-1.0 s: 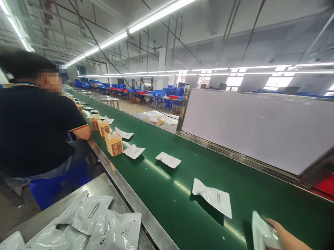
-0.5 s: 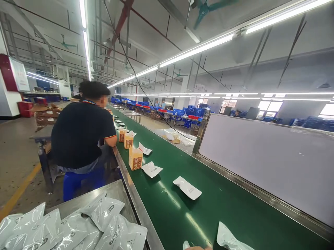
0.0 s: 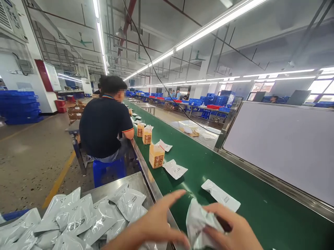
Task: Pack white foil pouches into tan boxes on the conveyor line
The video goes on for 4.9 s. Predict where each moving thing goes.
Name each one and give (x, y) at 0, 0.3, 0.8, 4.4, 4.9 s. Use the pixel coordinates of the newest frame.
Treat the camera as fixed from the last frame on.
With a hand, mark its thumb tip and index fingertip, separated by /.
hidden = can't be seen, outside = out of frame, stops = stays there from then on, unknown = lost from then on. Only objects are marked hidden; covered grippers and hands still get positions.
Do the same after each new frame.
white foil pouch: (201, 226) (175, 141) hidden hidden hidden
tan cardboard box: (157, 156) (157, 156) (179, 165) hidden hidden
white foil pouch: hidden hidden hidden (193, 185) (206, 192)
left hand: (182, 226)/(180, 192) (159, 165)/(147, 151) (171, 173)/(168, 160) unknown
right hand: (207, 227)/(202, 216) (176, 146)/(177, 145) (173, 188)/(173, 179) unknown

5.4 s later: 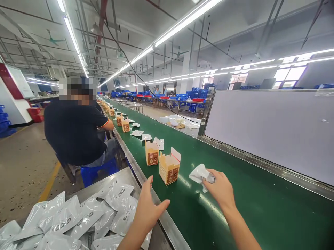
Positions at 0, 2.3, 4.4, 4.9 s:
tan cardboard box: (152, 153) (182, 189) hidden outside
left hand: (165, 202)/(152, 180) (182, 208)/(172, 180) (191, 218)/(196, 214) (186, 207)/(190, 209)

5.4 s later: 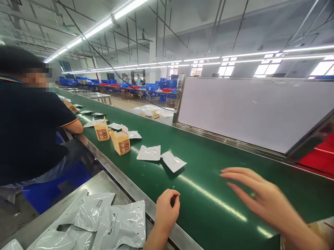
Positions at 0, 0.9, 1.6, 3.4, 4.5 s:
white foil pouch: (173, 162) (185, 199) (157, 137) hidden hidden
white foil pouch: (149, 153) (149, 153) (149, 153) (203, 184) (171, 203)
left hand: (176, 197)/(181, 198) (195, 219)/(180, 181) (138, 169)/(118, 154) (163, 196)/(162, 190) (167, 222)/(164, 202)
right hand: (216, 178)/(205, 173) (196, 204)/(178, 189) (164, 142)/(162, 140) (203, 186)/(209, 180) (173, 209)/(166, 191)

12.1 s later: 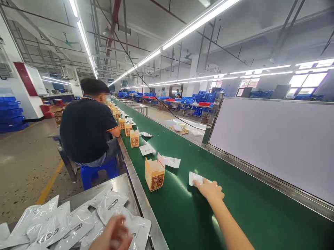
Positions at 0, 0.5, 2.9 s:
white foil pouch: (197, 180) (211, 172) hidden
tan cardboard box: (154, 174) (166, 180) hidden
white foil pouch: (170, 162) (170, 162) (209, 169)
tan cardboard box: (135, 138) (135, 138) (161, 164)
left hand: (135, 222)/(129, 207) (167, 192)/(160, 174) (159, 174)/(156, 155)
right hand: (198, 179)/(207, 180) (211, 177)/(216, 170) (205, 177)/(209, 174)

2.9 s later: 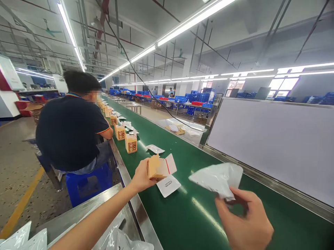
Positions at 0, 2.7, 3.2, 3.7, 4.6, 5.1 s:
white foil pouch: (169, 185) (201, 219) (205, 223) outside hidden hidden
tan cardboard box: (131, 142) (131, 142) (155, 172) outside outside outside
left hand: (160, 185)/(156, 163) (147, 167)/(130, 156) unknown
right hand: (220, 194)/(225, 190) (203, 232)/(205, 217) (210, 239)/(211, 218) outside unknown

